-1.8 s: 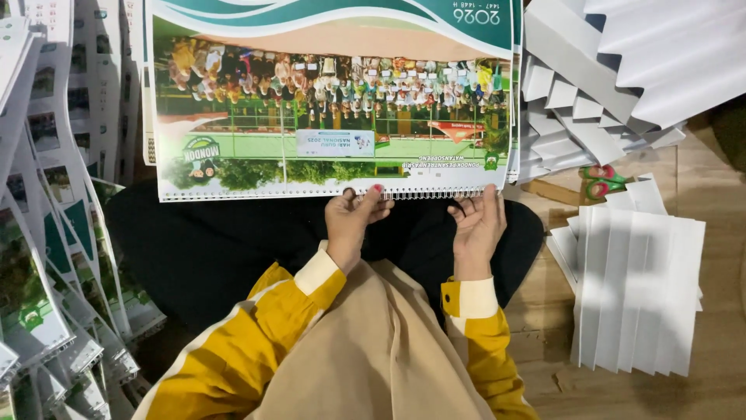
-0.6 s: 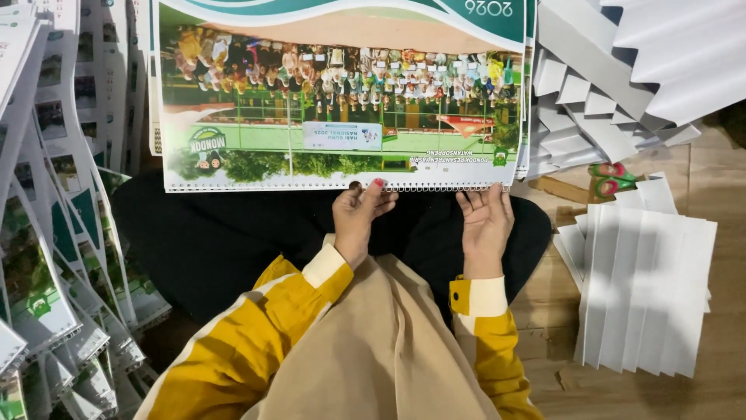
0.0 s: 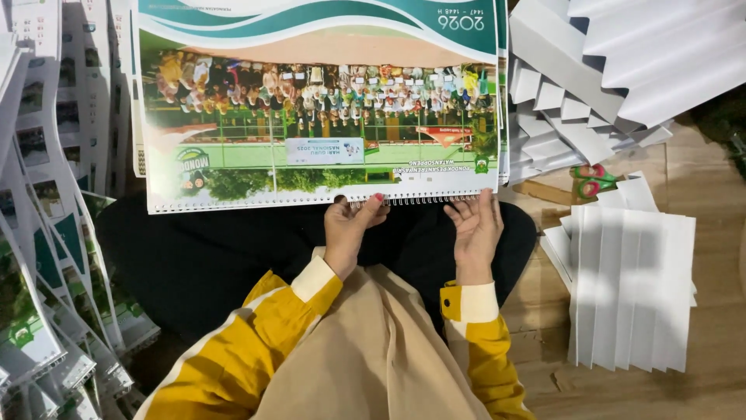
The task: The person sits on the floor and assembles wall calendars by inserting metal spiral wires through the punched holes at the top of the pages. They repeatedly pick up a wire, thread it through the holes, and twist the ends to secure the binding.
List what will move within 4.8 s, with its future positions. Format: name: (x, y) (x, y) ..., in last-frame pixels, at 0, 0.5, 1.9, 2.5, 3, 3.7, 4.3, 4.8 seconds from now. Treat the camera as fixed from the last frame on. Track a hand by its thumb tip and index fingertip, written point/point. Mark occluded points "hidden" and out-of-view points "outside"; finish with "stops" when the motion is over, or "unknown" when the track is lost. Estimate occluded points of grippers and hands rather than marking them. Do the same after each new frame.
2026 wall calendar with group photo: (319, 100) (318, 100) (320, 100) (312, 91) (308, 94) (305, 93) (313, 94) (318, 92)
left hand: (376, 192)/(363, 208) (377, 194)/(363, 208) (153, 212)/(128, 191) (173, 208)/(170, 188) (169, 209)/(168, 190) (166, 210)/(158, 185) (159, 207)/(148, 184) (159, 206)/(150, 187)
right hand: (485, 189)/(478, 194) (485, 189)/(482, 194) (324, 217)/(321, 212) (237, 199)/(244, 183) (200, 203)/(199, 197) (194, 204)/(194, 199) (330, 205)/(332, 197) (330, 196)/(331, 194)

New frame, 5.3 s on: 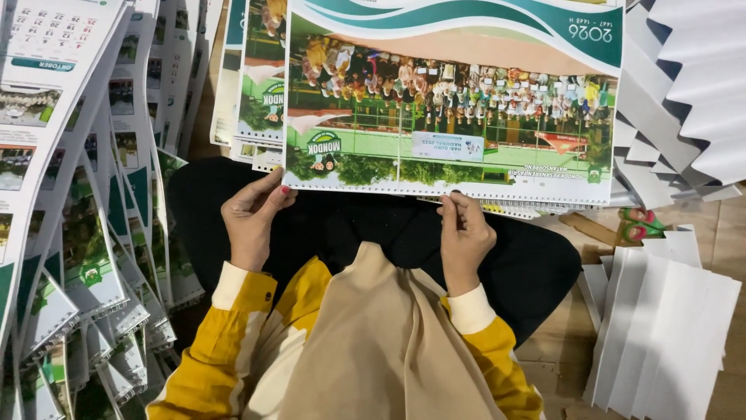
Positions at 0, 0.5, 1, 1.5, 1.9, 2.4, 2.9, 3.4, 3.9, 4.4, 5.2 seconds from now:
white spiral binding wire: hidden hidden hidden hidden hidden (536, 276) (443, 233) (405, 219) (613, 284) (409, 243) (401, 209)
left hand: (286, 189)/(278, 169) (347, 214)/(342, 197) (418, 268)/(423, 263) (420, 257)/(418, 262) (420, 257)/(418, 262) (449, 282)/(453, 251) (396, 242)/(401, 226) (358, 221)/(354, 205) outside/(24, 180) (386, 234)/(388, 226) (302, 200)/(286, 191)
right hand: (448, 196)/(452, 196) (577, 231)/(560, 236) (698, 330)/(721, 342) (682, 325)/(710, 338) (698, 326)/(706, 335) (608, 272)/(590, 266) (467, 234)/(460, 223) (451, 225)/(441, 217) (726, 309)/(673, 259) (396, 241)/(389, 227) (437, 224)/(438, 217)

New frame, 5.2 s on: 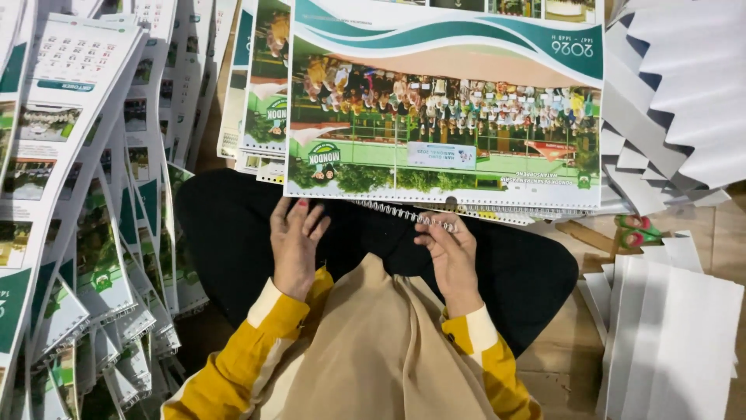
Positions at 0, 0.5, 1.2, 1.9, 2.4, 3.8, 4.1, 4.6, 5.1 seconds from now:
white spiral binding wire: (399, 213) (415, 265) (400, 248) (379, 276) (381, 266) (378, 208) (396, 238) (435, 268) (420, 213)
left hand: (304, 204)/(289, 198) outside (410, 284)/(416, 287) outside outside (332, 203)/(336, 208) (292, 197)/(293, 191) (291, 201)/(289, 187) (294, 201)/(278, 179)
right hand: (433, 227)/(433, 220) (445, 232)/(441, 218) (432, 235)/(430, 226) (405, 244)/(401, 233) (414, 245)/(412, 233) (432, 214)/(427, 210) (446, 231)/(443, 223) (439, 213)/(440, 199) (375, 199)/(388, 184)

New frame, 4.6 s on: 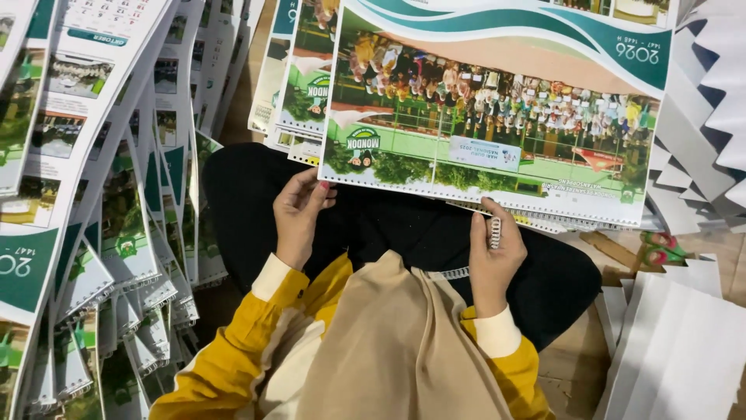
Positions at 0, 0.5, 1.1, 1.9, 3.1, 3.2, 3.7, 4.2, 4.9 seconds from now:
white spiral binding wire: (469, 268) (460, 210) (453, 210) (452, 208) (446, 203) (445, 200) (437, 207) (440, 209) (481, 268)
left hand: (324, 182)/(322, 167) (326, 183)/(311, 158) (327, 182)/(324, 168) (329, 175)/(319, 150) (329, 180)/(320, 158) (328, 180)/(319, 158) (329, 177)/(320, 156) (322, 179)/(320, 158) (328, 172)/(314, 161)
right hand: (479, 213)/(483, 197) (413, 191)/(430, 177) (418, 187)/(424, 183) (414, 193)/(423, 183) (405, 188)/(414, 178) (407, 183)/(416, 175) (388, 192)/(395, 184) (390, 197)/(390, 186) (503, 242)/(502, 228)

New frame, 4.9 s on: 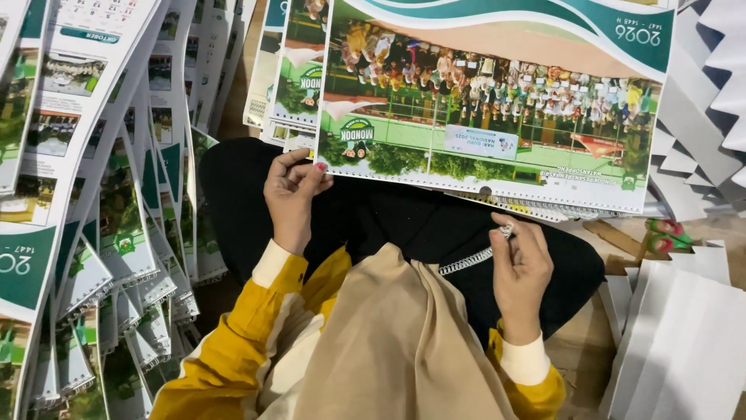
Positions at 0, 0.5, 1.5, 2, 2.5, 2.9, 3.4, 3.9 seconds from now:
white spiral binding wire: (476, 258) (464, 225) (422, 199) (423, 191) stops
left hand: (320, 165)/(306, 154) (337, 176)/(326, 156) (338, 179)/(332, 163) (338, 178)/(331, 162) (336, 168)/(334, 160) (335, 167)/(337, 170) (325, 172)/(311, 141) (324, 172)/(312, 140)
right hand: (497, 230)/(496, 216) (413, 203)/(431, 183) (370, 178)/(377, 173) (370, 179)/(379, 166) (369, 172)/(374, 164) (369, 171)/(375, 164) (365, 175)/(377, 158) (363, 170)/(368, 165)

